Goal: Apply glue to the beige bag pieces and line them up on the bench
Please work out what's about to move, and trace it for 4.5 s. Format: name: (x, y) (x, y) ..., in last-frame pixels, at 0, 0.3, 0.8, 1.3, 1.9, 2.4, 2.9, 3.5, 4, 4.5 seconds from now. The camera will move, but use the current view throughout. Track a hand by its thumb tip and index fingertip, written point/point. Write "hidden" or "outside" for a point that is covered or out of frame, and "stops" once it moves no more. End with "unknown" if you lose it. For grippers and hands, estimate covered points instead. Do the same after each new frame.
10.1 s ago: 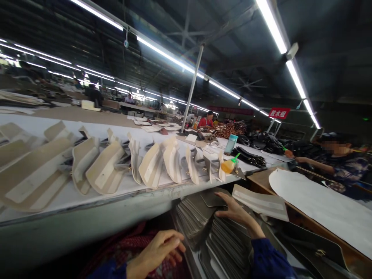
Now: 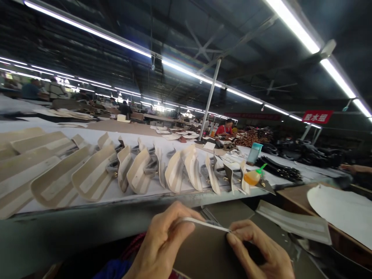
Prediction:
grey bag panel with beige backing: (206, 254) (207, 248) (206, 242) (205, 244) (201, 251) (215, 238) (208, 230) (231, 250) (239, 253) (245, 263)
left hand: (192, 219)/(199, 229) (190, 203)/(201, 209) (199, 214)/(207, 198) (195, 214)/(201, 193) (199, 228)/(213, 218) (201, 225)/(207, 238) (180, 208)/(183, 221) (190, 237)/(198, 249) (214, 239)/(218, 251) (218, 241)/(218, 260)

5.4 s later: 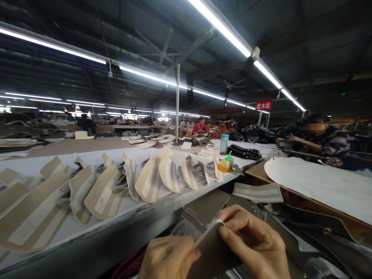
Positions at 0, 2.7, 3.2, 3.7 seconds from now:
grey bag panel with beige backing: hidden (209, 207) (209, 207) (202, 211)
right hand: (221, 227)/(229, 239) outside/(353, 188) (235, 215)/(235, 207) (232, 220)/(234, 212)

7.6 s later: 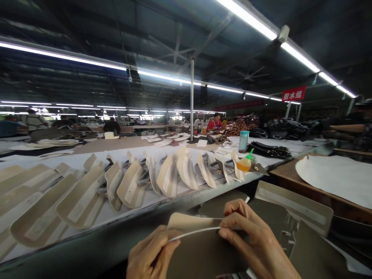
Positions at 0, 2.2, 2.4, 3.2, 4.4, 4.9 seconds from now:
grey bag panel with beige backing: (201, 250) (186, 234) (189, 236) (204, 253) (208, 236) (200, 229)
left hand: (173, 236)/(183, 239) (172, 214)/(165, 230) (174, 215)/(163, 223) (190, 220)/(199, 231) (180, 222)/(190, 230) (170, 219)/(178, 227)

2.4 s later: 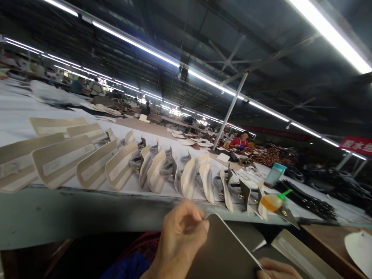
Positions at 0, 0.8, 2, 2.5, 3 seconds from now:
grey bag panel with beige backing: (224, 254) outside (230, 261) (224, 250) (245, 272)
left hand: (209, 224)/(198, 226) (225, 238)/(231, 253) (200, 229)/(206, 242) (197, 223)/(200, 234) (202, 245)/(211, 257)

